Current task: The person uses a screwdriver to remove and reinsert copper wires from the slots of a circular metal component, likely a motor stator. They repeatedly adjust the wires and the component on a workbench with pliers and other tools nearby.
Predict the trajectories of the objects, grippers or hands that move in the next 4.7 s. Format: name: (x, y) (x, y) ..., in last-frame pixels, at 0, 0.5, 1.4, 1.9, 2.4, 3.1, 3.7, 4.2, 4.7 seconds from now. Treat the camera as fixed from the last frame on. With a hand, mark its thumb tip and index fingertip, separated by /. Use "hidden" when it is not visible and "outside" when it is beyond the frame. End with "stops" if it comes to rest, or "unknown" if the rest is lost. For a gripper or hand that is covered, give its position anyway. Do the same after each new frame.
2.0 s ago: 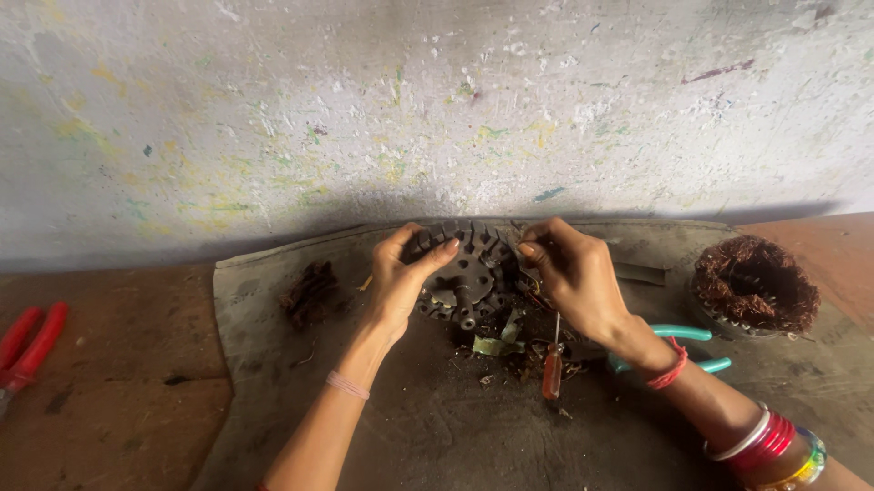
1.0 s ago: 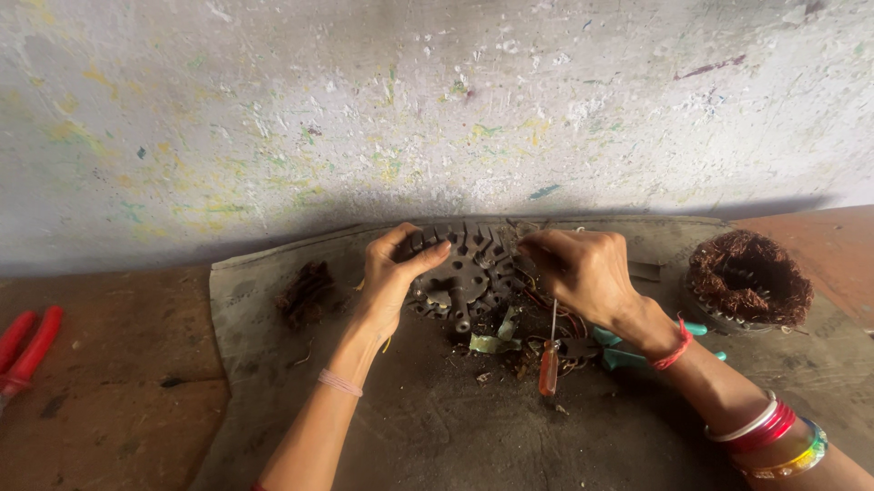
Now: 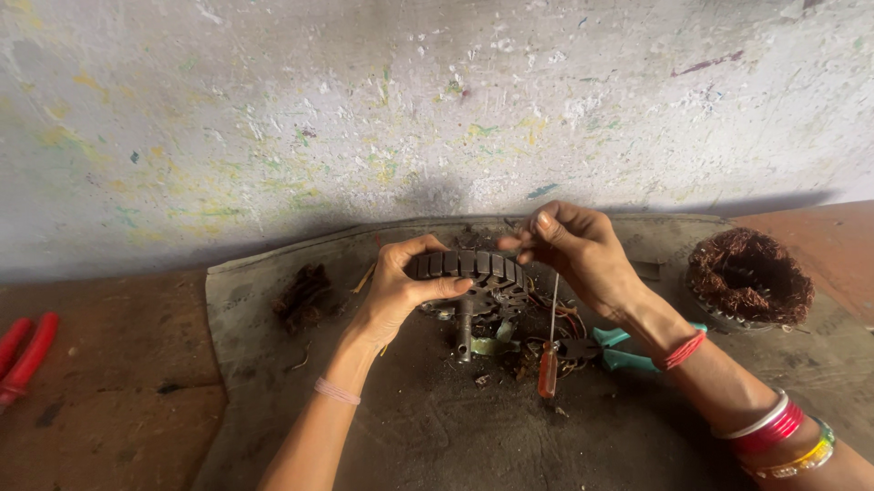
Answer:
left hand: (467, 289)/(453, 273) (469, 283)/(455, 268) (451, 260)/(440, 254) (452, 264)/(438, 259) (464, 285)/(451, 269) (468, 304)/(453, 286) (449, 267)/(441, 259) (440, 240)/(424, 224) (464, 256)/(426, 223)
right hand: (544, 218)/(533, 235) (560, 211)/(551, 228) (525, 275)/(524, 262) (527, 250)/(530, 251) (520, 253)/(532, 246) (517, 257)/(560, 276) (521, 251)/(556, 268) (509, 268)/(509, 272) (497, 276)/(501, 276)

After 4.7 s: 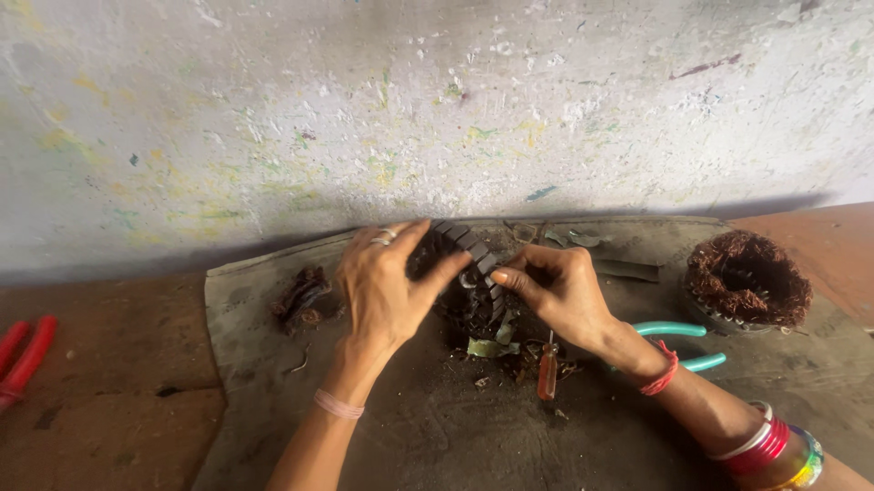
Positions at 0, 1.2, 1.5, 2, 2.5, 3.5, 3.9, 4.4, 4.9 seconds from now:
round slotted metal motor stator: (462, 277) (465, 257) (456, 281) (462, 276) (461, 280) (459, 278) (464, 278) (475, 278) (475, 276)
left hand: (465, 258)/(427, 225) (465, 261)/(457, 230) (445, 241)/(441, 236) (466, 250)/(464, 241) (460, 247)/(461, 240) (463, 265)/(451, 231) (469, 264)/(459, 235) (485, 271)/(475, 243) (491, 275)/(478, 257)
right hand: (497, 277)/(501, 278) (502, 274)/(497, 262) (509, 275)/(499, 271) (517, 254)/(513, 260) (516, 253)/(512, 273) (512, 271)/(514, 261) (529, 246)/(530, 252) (550, 229)/(546, 232) (539, 229)/(535, 235)

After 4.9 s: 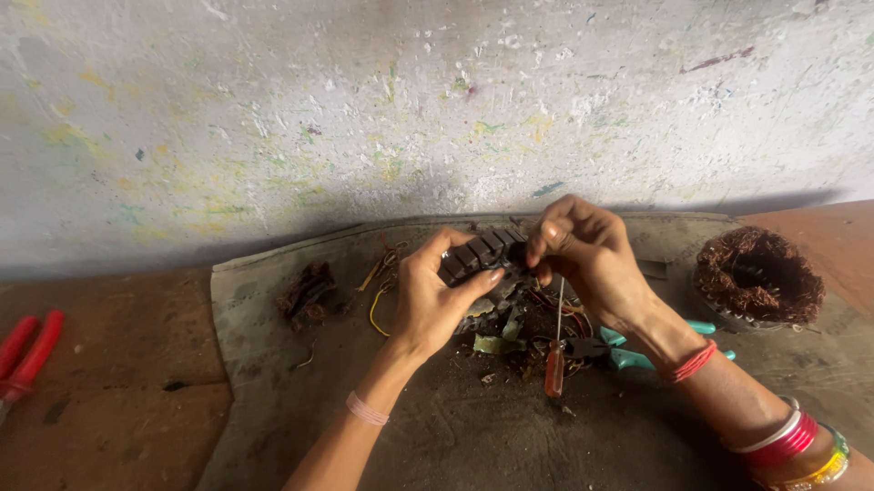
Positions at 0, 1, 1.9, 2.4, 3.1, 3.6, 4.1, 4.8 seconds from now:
round slotted metal motor stator: (482, 273) (478, 271) (473, 279) (486, 279) (477, 273) (460, 273) (472, 280) (482, 275)
left hand: (499, 272)/(485, 254) (485, 265)/(471, 254) (470, 257)/(458, 244) (488, 267)/(474, 252) (487, 263)/(470, 248) (451, 248)/(432, 234) (470, 261)/(456, 247) (484, 254)/(480, 228)
right hand: (548, 226)/(543, 232) (507, 289)/(508, 281) (532, 259)/(532, 256) (565, 219)/(568, 221) (512, 273)/(509, 264) (503, 284)/(504, 286) (560, 223)/(543, 237) (536, 247)/(526, 269)

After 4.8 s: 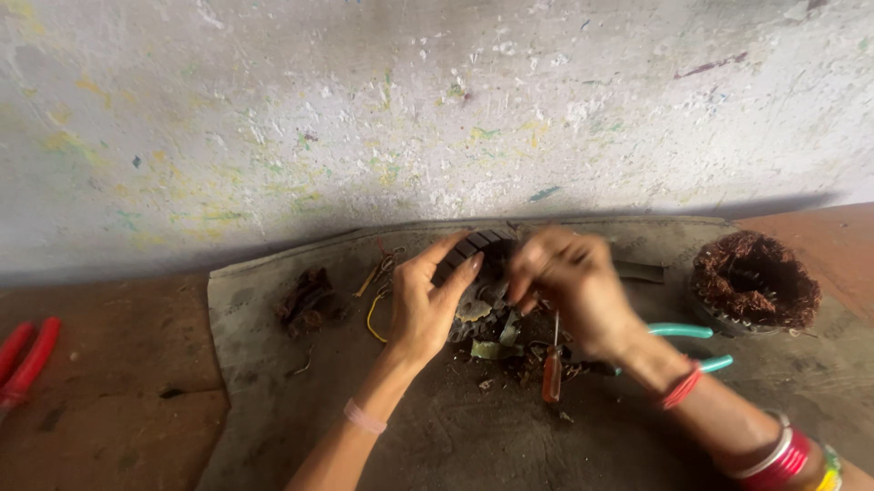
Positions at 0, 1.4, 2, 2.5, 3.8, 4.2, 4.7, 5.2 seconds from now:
round slotted metal motor stator: (477, 280) (474, 279) (473, 279) (474, 280) (450, 275) stops
left hand: (478, 259)/(474, 233) (480, 267)/(472, 254) (489, 280)/(485, 258) (484, 284)/(483, 263) (442, 261)/(437, 253) (441, 267)/(438, 254) (494, 285)/(469, 273) (488, 280)/(458, 231)
right hand: (530, 252)/(519, 274) (516, 306)/(523, 300) (506, 299)/(514, 293) (516, 278)/(533, 270) (489, 332)/(495, 324) (536, 281)/(510, 229) (515, 332)/(470, 246) (515, 320)/(473, 262)

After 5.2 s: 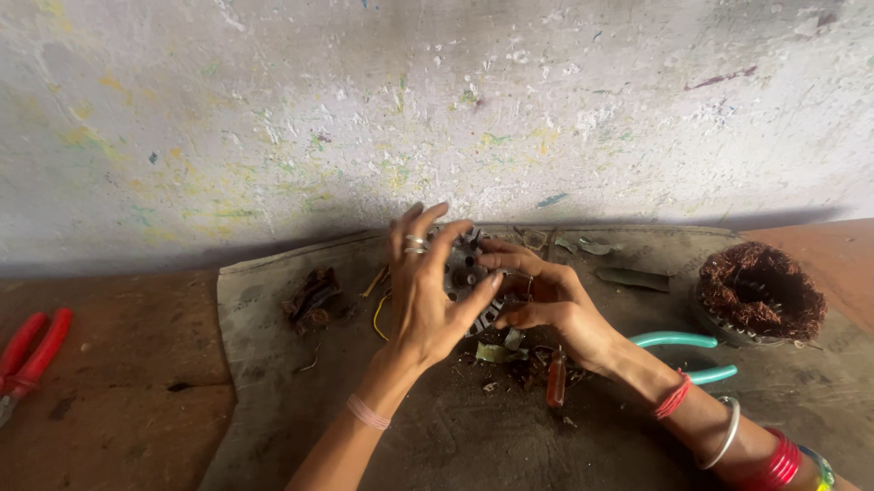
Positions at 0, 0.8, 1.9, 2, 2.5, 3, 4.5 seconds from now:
left hand: (497, 281)/(469, 232) (507, 298)/(486, 289) (509, 282)/(499, 260) (506, 288)/(503, 277) (484, 268)/(476, 259) (500, 294)/(492, 277) (520, 302)/(526, 298)
right hand: (523, 322)/(483, 263) (529, 290)/(483, 283) (562, 245)/(498, 221) (560, 247)/(498, 221) (510, 308)/(499, 225) (569, 286)/(513, 207) (543, 253)/(508, 240)

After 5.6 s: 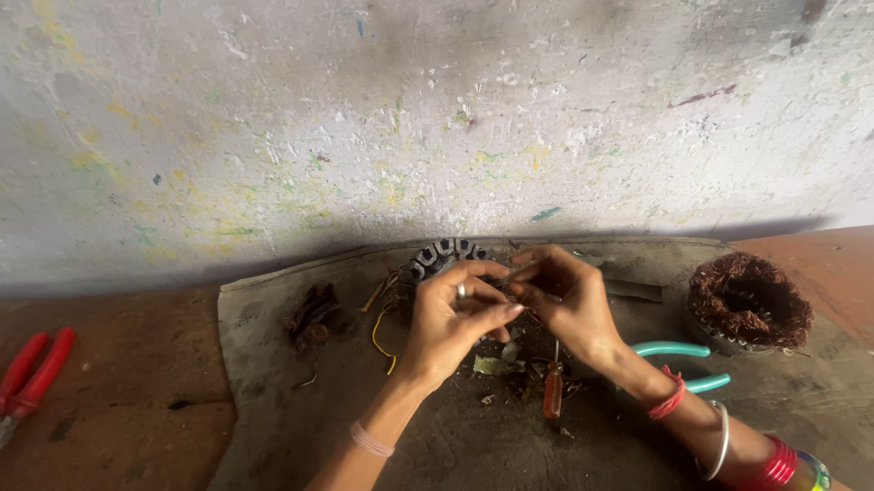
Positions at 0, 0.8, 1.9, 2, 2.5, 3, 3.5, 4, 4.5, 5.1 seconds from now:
round slotted metal motor stator: (453, 292) (453, 292) (453, 292) (453, 292) (453, 292) (453, 292) (453, 292) (452, 295) (459, 303) (471, 300)
left hand: (512, 304)/(510, 277) (490, 290)/(489, 249) (498, 309)/(484, 231) (498, 308)/(497, 239) (498, 291)/(487, 240) (451, 265)/(443, 265) (312, 313)/(315, 303) (441, 262)/(420, 241) (452, 293)/(450, 270) (483, 299)/(478, 276)
right hand: (519, 288)/(514, 260) (506, 306)/(506, 296) (522, 284)/(535, 244) (521, 285)/(534, 242) (496, 324)/(488, 285) (502, 306)/(499, 278) (520, 299)/(510, 279) (520, 289)/(506, 271) (516, 293)/(509, 266) (520, 299)/(516, 253)

